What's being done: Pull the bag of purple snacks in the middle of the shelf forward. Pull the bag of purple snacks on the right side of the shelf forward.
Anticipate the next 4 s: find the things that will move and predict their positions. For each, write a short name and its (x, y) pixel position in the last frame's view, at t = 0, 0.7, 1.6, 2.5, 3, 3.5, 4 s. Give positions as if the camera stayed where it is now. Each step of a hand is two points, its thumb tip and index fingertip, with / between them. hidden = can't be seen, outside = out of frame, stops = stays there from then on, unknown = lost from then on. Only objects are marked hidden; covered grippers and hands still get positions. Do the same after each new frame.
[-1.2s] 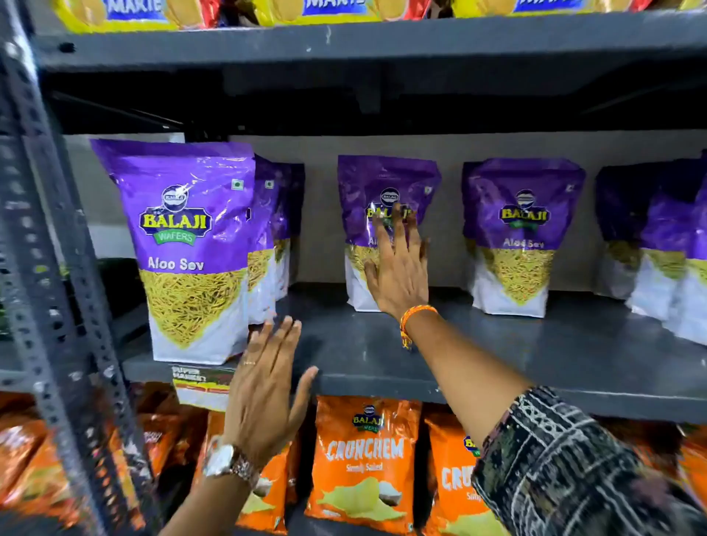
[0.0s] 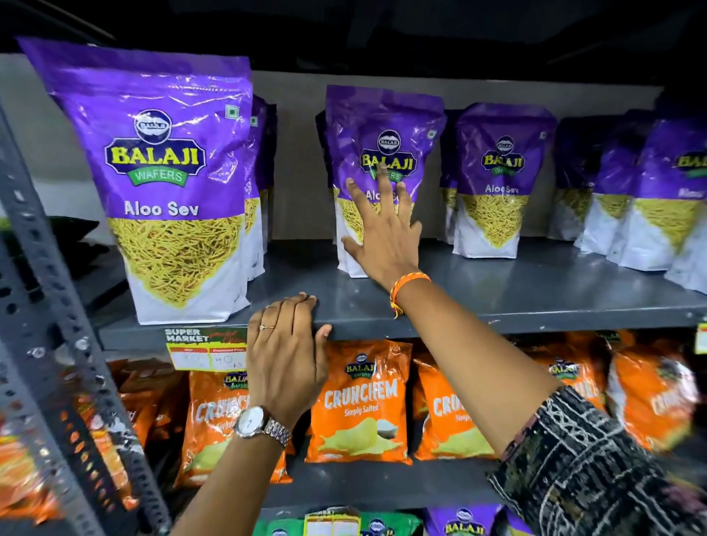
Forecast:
purple Balaji Aloo Sev bag: (381, 179) (409, 187) (404, 192) stops
left hand: (321, 319)/(306, 304) (320, 322)/(305, 308) (321, 325)/(307, 310) (320, 325)/(307, 309) (330, 323)/(314, 301) (488, 311)/(474, 272) (494, 318)/(464, 300)
right hand: (347, 241)/(354, 180) (362, 274)/(371, 193) (358, 275)/(373, 195) (353, 268)/(368, 193) (381, 244)/(410, 171) (521, 199)/(543, 157) (468, 217)/(498, 169)

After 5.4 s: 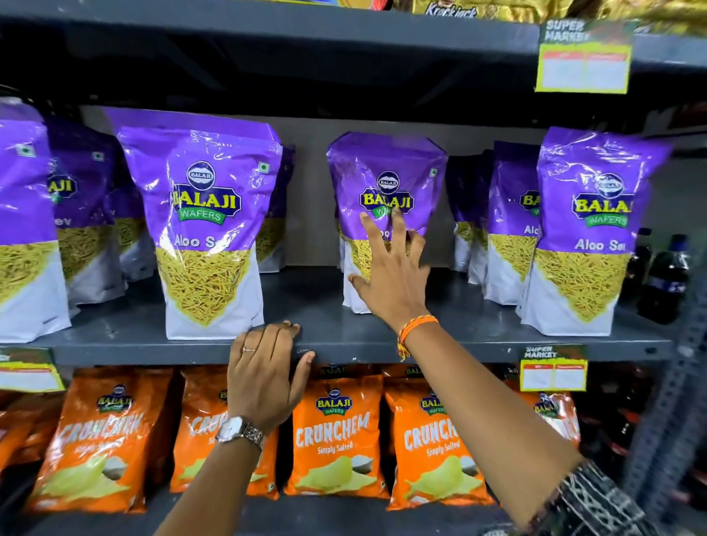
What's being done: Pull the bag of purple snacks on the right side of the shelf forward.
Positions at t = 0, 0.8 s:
purple Balaji Aloo Sev bag: (386, 221) (406, 227)
right hand: (354, 279)/(368, 215) (362, 296)/(381, 225)

